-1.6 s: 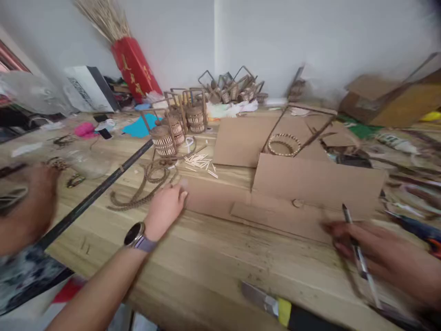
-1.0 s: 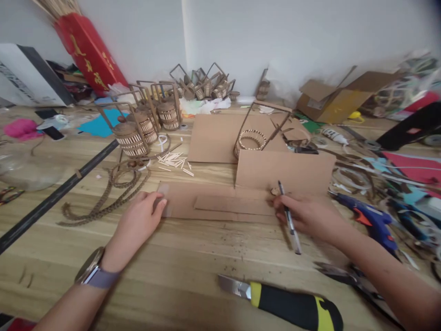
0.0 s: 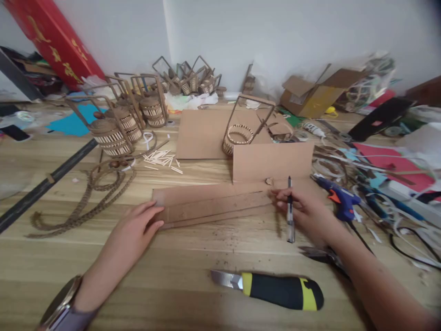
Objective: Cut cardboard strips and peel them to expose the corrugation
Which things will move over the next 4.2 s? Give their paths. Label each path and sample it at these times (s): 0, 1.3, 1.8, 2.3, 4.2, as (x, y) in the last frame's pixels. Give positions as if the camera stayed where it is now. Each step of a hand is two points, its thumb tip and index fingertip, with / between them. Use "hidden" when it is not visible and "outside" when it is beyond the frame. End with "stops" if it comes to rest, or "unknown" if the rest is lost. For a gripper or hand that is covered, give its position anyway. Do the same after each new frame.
black and clear pen: (290, 210) hidden (279, 211) stops

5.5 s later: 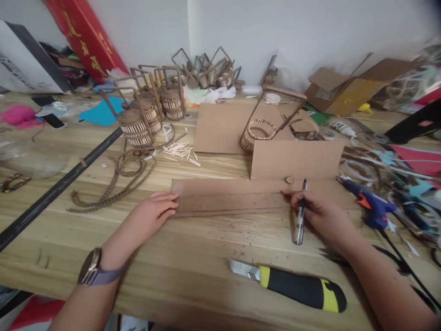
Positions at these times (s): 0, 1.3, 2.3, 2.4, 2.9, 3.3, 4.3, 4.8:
narrow cardboard strip: (229, 202) (242, 201) (244, 200) (245, 200) (244, 200) (240, 200) (234, 201) (232, 201)
left hand: (174, 208)/(180, 208) (233, 209)/(243, 203) (232, 206)/(242, 201) (232, 206)/(242, 200) (231, 204)/(240, 201) (228, 207)/(234, 202) (192, 208)/(201, 204) (191, 208)/(199, 204)

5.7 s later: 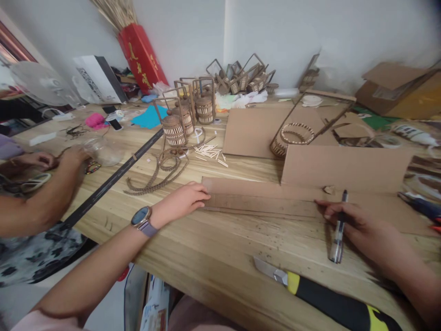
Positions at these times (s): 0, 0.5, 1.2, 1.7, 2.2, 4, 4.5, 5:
black and clear pen: (340, 226) (340, 227) (340, 228) (339, 228) (339, 227) (334, 218) (333, 217) (404, 227)
left hand: (204, 204)/(211, 200) (202, 201)/(210, 199) (202, 202)/(210, 200) (202, 201)/(210, 200) (203, 202)/(210, 200) (277, 211)/(315, 216) (275, 209)/(318, 218) (272, 207)/(321, 211)
right hand: (329, 217)/(327, 218) (332, 218)/(328, 220) (333, 218)/(328, 221) (333, 218)/(328, 221) (333, 218)/(328, 221) (309, 210)/(303, 217) (306, 210)/(302, 218) (359, 212)/(352, 223)

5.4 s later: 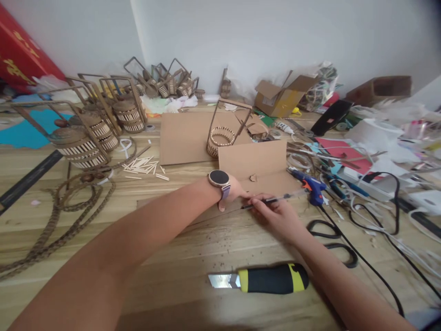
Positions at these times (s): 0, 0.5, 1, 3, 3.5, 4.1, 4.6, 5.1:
narrow cardboard strip: (207, 212) (205, 212) (203, 211) (205, 211) (197, 215) (195, 215) (191, 213) (197, 215)
black and clear pen: (269, 200) (271, 210) (263, 203) (190, 244) (174, 245) (170, 241) (202, 237) (174, 241)
right hand: (255, 198)/(253, 205) (258, 199)/(255, 199) (245, 191)/(240, 187) (161, 248)/(158, 245) (141, 252)/(142, 251) (140, 249)/(136, 249) (177, 236)/(182, 237) (142, 249)/(143, 248)

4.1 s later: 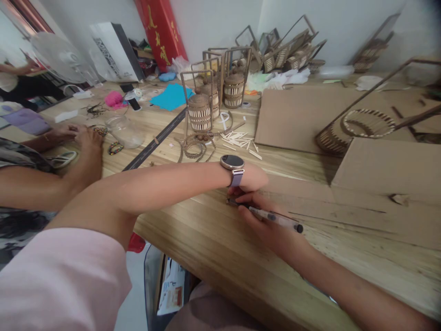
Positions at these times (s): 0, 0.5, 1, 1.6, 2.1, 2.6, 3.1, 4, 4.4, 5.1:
narrow cardboard strip: (296, 204) (289, 200) (299, 205) (297, 201) (294, 205) (301, 201) (310, 190) (290, 179) (284, 177) (277, 166)
folded cardboard sheet with long flap: (373, 194) (373, 194) (373, 194) (373, 194) (373, 194) (373, 194) (380, 194) (394, 201) (398, 199) (409, 198)
black and clear pen: (269, 215) (327, 231) (281, 217) (299, 218) outside (331, 191) (309, 179) stops
black and yellow utility knife: (369, 321) (369, 321) (369, 321) (369, 321) (369, 321) (369, 321) (369, 321) (351, 214) (345, 209) (336, 205)
left hand: (246, 192)/(239, 200) (254, 201)/(239, 199) (249, 198)/(241, 200) (250, 202)/(242, 197) (251, 201)/(241, 196) (282, 205)/(276, 195) (305, 222)/(287, 200) (280, 222)/(274, 192) (276, 223)/(272, 193) (280, 220)/(270, 202)
right hand: (241, 206)/(235, 205) (284, 215)/(281, 218) (248, 208)/(244, 207) (263, 207)/(259, 210) (425, 234)/(414, 247) (361, 197)/(354, 185) outside/(364, 292) (348, 222)/(346, 208) (349, 216)/(339, 204) (348, 214)/(342, 208)

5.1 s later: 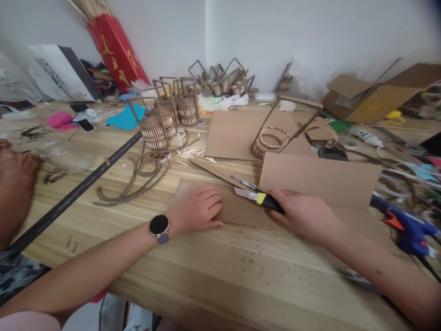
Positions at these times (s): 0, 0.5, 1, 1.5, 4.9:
narrow cardboard strip: (222, 175) (211, 167) (219, 175) (223, 175) (214, 174)
folded cardboard sheet with long flap: (296, 188) (291, 193) (286, 192) stops
black and yellow utility knife: (269, 201) (241, 193) (276, 226) (286, 242) (301, 207)
left hand: (224, 223)/(218, 208) (217, 221)/(216, 216) (215, 183)/(220, 180) (224, 180)/(225, 177) (235, 201)/(234, 184)
right hand: (271, 207)/(269, 203) (239, 196)/(242, 193) (252, 212)/(256, 223) (266, 233)/(252, 220) (253, 209)/(239, 214)

